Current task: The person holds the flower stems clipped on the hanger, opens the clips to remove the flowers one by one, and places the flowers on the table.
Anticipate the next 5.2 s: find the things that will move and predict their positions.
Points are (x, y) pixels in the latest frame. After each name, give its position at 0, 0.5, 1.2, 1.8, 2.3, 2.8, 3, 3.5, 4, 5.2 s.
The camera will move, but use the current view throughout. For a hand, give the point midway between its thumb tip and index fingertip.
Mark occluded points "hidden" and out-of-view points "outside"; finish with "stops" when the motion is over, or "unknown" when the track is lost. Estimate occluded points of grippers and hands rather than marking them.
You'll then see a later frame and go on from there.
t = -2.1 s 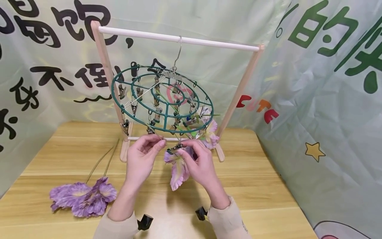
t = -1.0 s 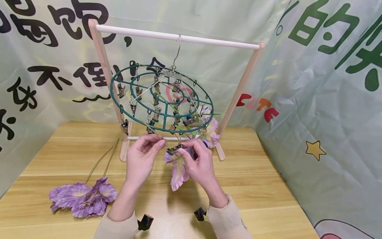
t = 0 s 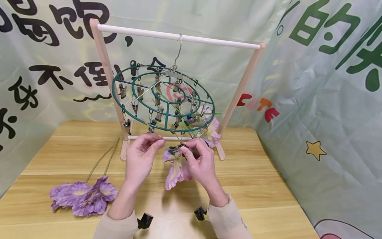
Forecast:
pink iris flower: (177, 172) (176, 171) (159, 181) (135, 186) (121, 187) (113, 190) (112, 187) (113, 184) (115, 186) (138, 184)
left hand: (164, 141) (160, 140) (140, 144) (123, 139) (123, 140) (126, 149) (124, 151) (122, 156) (122, 161) (136, 152)
right hand: (185, 149) (188, 147) (190, 144) stops

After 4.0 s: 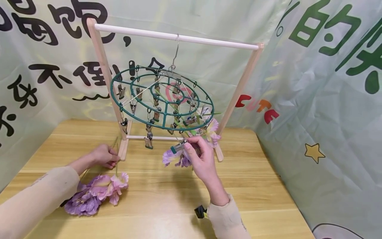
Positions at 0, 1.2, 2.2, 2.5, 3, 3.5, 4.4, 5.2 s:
pink iris flower: (112, 185) (134, 184) (141, 183) stops
left hand: (120, 160) (133, 152) (164, 137) (159, 124) (162, 118) (159, 119) stops
right hand: (188, 144) (186, 144) (186, 138) (182, 137) (178, 126) (173, 126) (175, 128) (175, 129)

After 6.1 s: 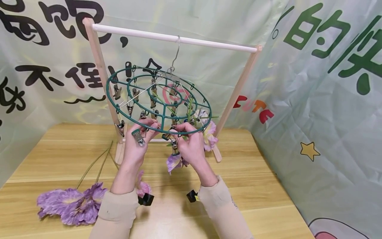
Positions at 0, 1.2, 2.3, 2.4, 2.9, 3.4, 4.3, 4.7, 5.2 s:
purple iris flower: (175, 162) (173, 162) (180, 171) (179, 170) (184, 185) (171, 184) (158, 188) (159, 188) (164, 190)
round green clip hanger: (159, 102) (160, 102) (166, 104) stops
left hand: (159, 124) (156, 126) (161, 140) (161, 142) (168, 147) (155, 142) (144, 156) stops
right hand: (176, 132) (177, 131) (188, 131) stops

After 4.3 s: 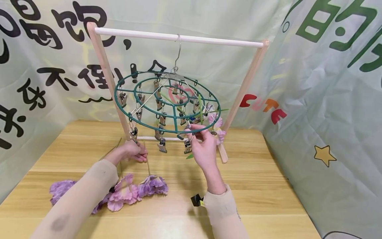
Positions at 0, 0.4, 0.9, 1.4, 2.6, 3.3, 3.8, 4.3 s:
purple iris flower: (152, 185) (152, 185) (154, 188) (157, 193) stops
white tulip: (190, 155) (190, 155) (190, 155) (190, 155) (190, 155) (197, 154) (204, 157) (210, 158)
left hand: (149, 153) (151, 155) (149, 154) (162, 151) (196, 127) (199, 122) (198, 130) (198, 135)
right hand: (191, 129) (189, 130) (188, 129) (187, 131) (217, 132) (207, 138) (211, 137) (213, 136)

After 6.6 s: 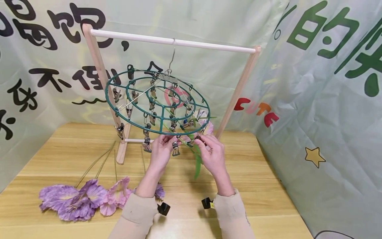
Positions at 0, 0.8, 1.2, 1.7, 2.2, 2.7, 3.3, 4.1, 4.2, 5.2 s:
white tulip: (198, 161) (191, 170) (180, 176) (169, 179) (164, 184) (166, 190) (172, 191) (172, 188) stops
left hand: (180, 137) (178, 135) (175, 135) (170, 138) (166, 147) (169, 157) (170, 161) (168, 157) (167, 156) (177, 132)
right hand: (199, 138) (204, 136) (204, 136) (203, 136) (204, 136) (204, 137) (203, 137) (203, 136) (203, 135) (208, 132)

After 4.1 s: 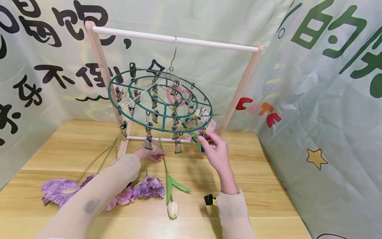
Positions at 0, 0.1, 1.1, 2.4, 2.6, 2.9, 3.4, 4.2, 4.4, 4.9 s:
blue tulip: (199, 141) (199, 141) (199, 141) (199, 136) (197, 136) (196, 140) (203, 154) (200, 158) (203, 157) (203, 155)
left hand: (168, 156) (168, 154) (177, 130) (197, 122) (197, 123) (192, 124) (191, 126) stops
right hand: (203, 135) (203, 134) (208, 131) (208, 133) (206, 132) (199, 133) (198, 134) (193, 136) (191, 132) (190, 128)

